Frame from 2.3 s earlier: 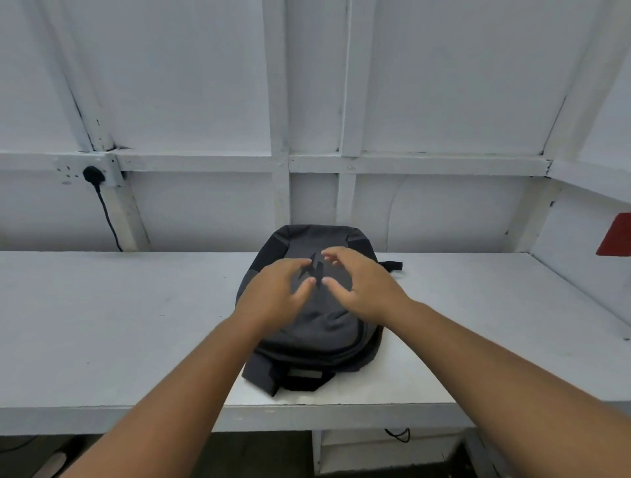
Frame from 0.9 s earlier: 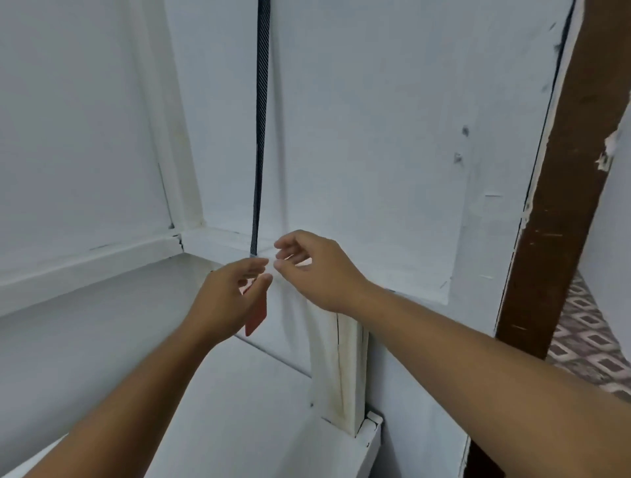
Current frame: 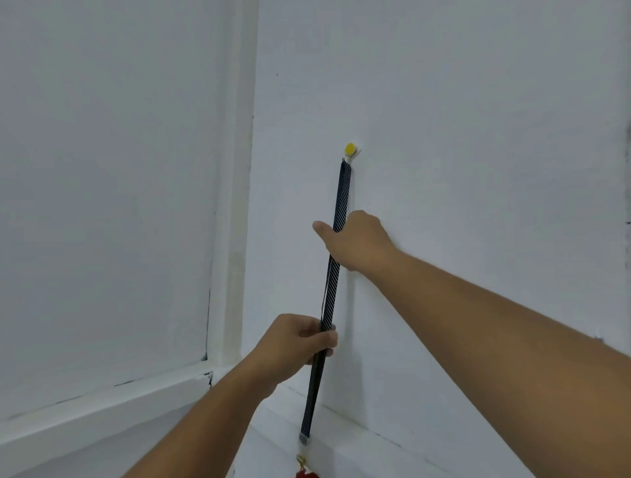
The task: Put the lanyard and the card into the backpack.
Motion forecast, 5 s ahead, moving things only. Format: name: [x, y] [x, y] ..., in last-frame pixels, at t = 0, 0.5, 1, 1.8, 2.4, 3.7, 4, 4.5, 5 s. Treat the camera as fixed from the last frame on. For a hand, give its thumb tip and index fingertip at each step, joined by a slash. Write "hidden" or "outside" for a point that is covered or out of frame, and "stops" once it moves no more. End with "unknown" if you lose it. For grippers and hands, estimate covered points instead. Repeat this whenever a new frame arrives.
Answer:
red card holder with striped lanyard: [324, 330] [310, 317] [309, 322] [230, 385] outside hidden hidden hidden hidden
left hand: [335, 333]/[336, 335] [317, 285]/[324, 292] [313, 270]/[321, 275] [244, 281]/[254, 287] outside unknown
right hand: [319, 222]/[344, 241] [301, 210]/[318, 231] [316, 206]/[316, 205] [267, 212]/[263, 213] outside unknown

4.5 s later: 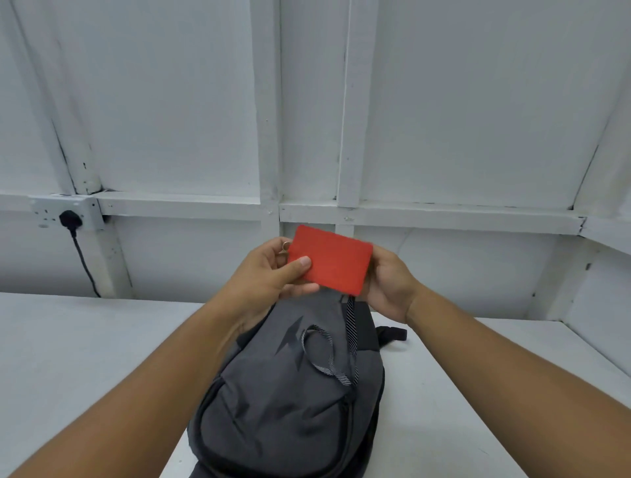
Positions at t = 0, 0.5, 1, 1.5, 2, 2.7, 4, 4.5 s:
red card holder with striped lanyard: [331, 260] [298, 242] [306, 282] [294, 267] [293, 273] [297, 252] [305, 284] [281, 327]
left hand: [308, 261]/[311, 251] [284, 252]/[282, 250] [289, 287]/[291, 279] [271, 273]/[276, 265] [279, 279]/[279, 274] [281, 264]/[286, 261] [294, 280]/[293, 288] [267, 322]/[268, 333]
right hand: [350, 240]/[333, 254] [300, 302]/[300, 327] [321, 179]/[278, 213] [316, 266]/[319, 267] [307, 302]/[322, 309] [306, 267]/[299, 271] [314, 289]/[306, 290] [311, 359]/[304, 370]

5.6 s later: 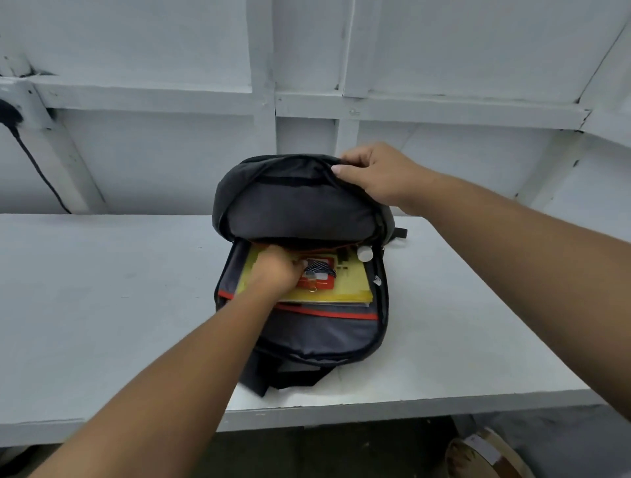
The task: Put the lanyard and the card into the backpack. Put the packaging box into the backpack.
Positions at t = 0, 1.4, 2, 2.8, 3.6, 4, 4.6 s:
dark gray backpack: [306, 264] [305, 276] [308, 285] [306, 269] [306, 269] hidden hidden
left hand: [305, 260]/[289, 269] [349, 267]/[332, 285] [292, 363]/[285, 343] [282, 254]/[274, 225] [454, 209]/[452, 191] outside unknown
right hand: [334, 168]/[326, 178] [338, 193]/[327, 200] [335, 372]/[319, 344] [337, 248]/[331, 240] [455, 210]/[450, 207] outside unknown

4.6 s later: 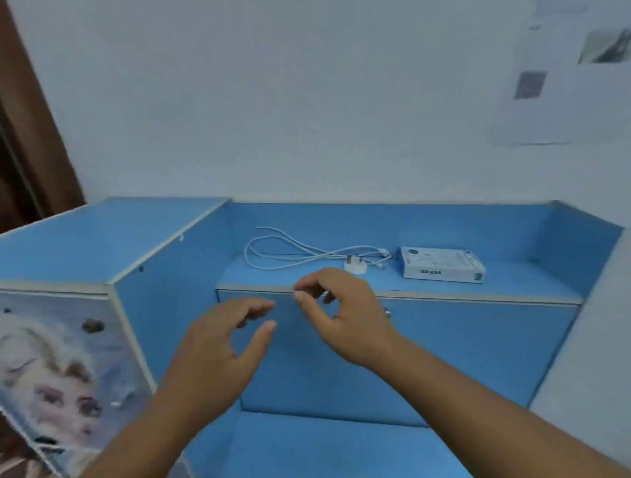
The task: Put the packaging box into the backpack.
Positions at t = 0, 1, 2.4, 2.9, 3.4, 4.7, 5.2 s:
white and blue packaging box: [441, 264] [433, 258] [444, 214] [429, 238] outside hidden hidden
white charging cable: [306, 252] [300, 252] [343, 248] [379, 265] outside hidden hidden
white three-pin charger plug: [355, 265] [357, 262] [331, 185] [364, 209] outside hidden hidden
left hand: [272, 328]/[276, 310] [374, 271]/[354, 256] [319, 156]/[352, 185] [351, 184]/[384, 205] outside unknown
right hand: [298, 291]/[296, 291] [409, 275]/[428, 255] [464, 167]/[414, 190] [446, 196]/[406, 219] outside unknown

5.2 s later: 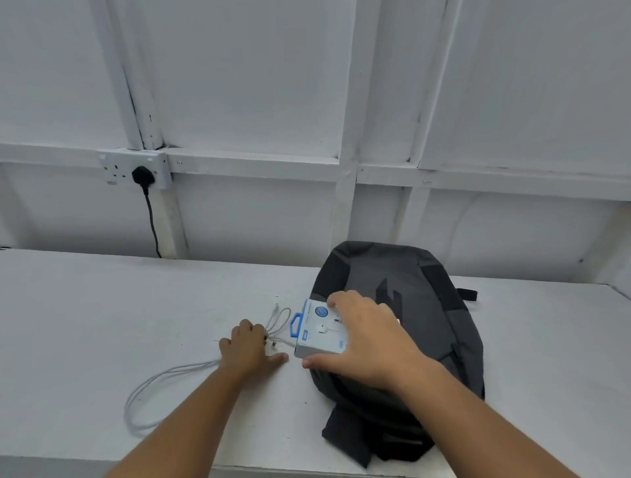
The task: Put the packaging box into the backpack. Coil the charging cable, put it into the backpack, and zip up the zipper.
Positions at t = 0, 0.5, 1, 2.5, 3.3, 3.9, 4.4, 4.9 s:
white and blue packaging box: [340, 332] [355, 338] [339, 333] [375, 317] hidden hidden hidden hidden
white charging cable: [202, 367] [233, 367] [233, 367] [233, 367] [233, 367] [233, 367] [233, 367] [244, 349]
left hand: [287, 354]/[262, 335] [328, 307]/[321, 328] [308, 325]/[311, 332] [392, 328]/[373, 300] [394, 269]/[400, 266] [378, 387]/[384, 364] [271, 401]/[272, 382] [225, 344]/[245, 338]
right hand: [302, 360]/[325, 306] [321, 371]/[338, 312] [385, 431]/[380, 392] [405, 237]/[401, 247] [403, 285]/[397, 287] [401, 396]/[385, 371] [318, 351]/[323, 352] [314, 357]/[320, 358]

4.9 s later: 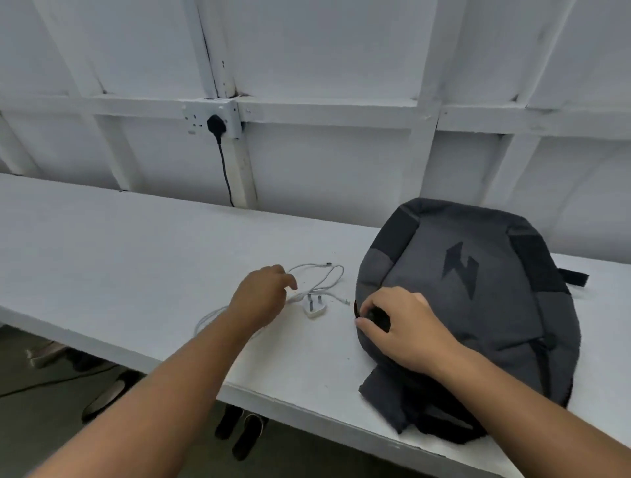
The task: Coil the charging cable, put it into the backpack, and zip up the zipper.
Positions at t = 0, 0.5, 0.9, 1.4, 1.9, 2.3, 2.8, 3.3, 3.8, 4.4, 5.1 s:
white charging cable: [291, 296] [260, 304] [247, 301] [248, 291] [288, 307] [307, 239] [272, 253] [277, 222] [248, 201] [249, 190] [271, 218]
left hand: [276, 289]/[295, 286] [294, 263]/[297, 262] [268, 213]/[265, 234] [251, 136]/[273, 141] [308, 226]/[302, 252] [276, 197]/[282, 204] [296, 204]/[293, 225] [266, 172]/[271, 194] [279, 169]/[289, 193] [230, 137]/[251, 151] [280, 208]/[267, 248]
right hand: [358, 315]/[365, 317] [299, 290]/[311, 278] [300, 240]/[290, 254] [274, 276]/[262, 294] [308, 253]/[313, 265] [326, 217]/[323, 239] [281, 262]/[291, 276] [304, 237]/[318, 258] [263, 262]/[258, 265] [283, 233]/[280, 252] [283, 215]/[282, 215]

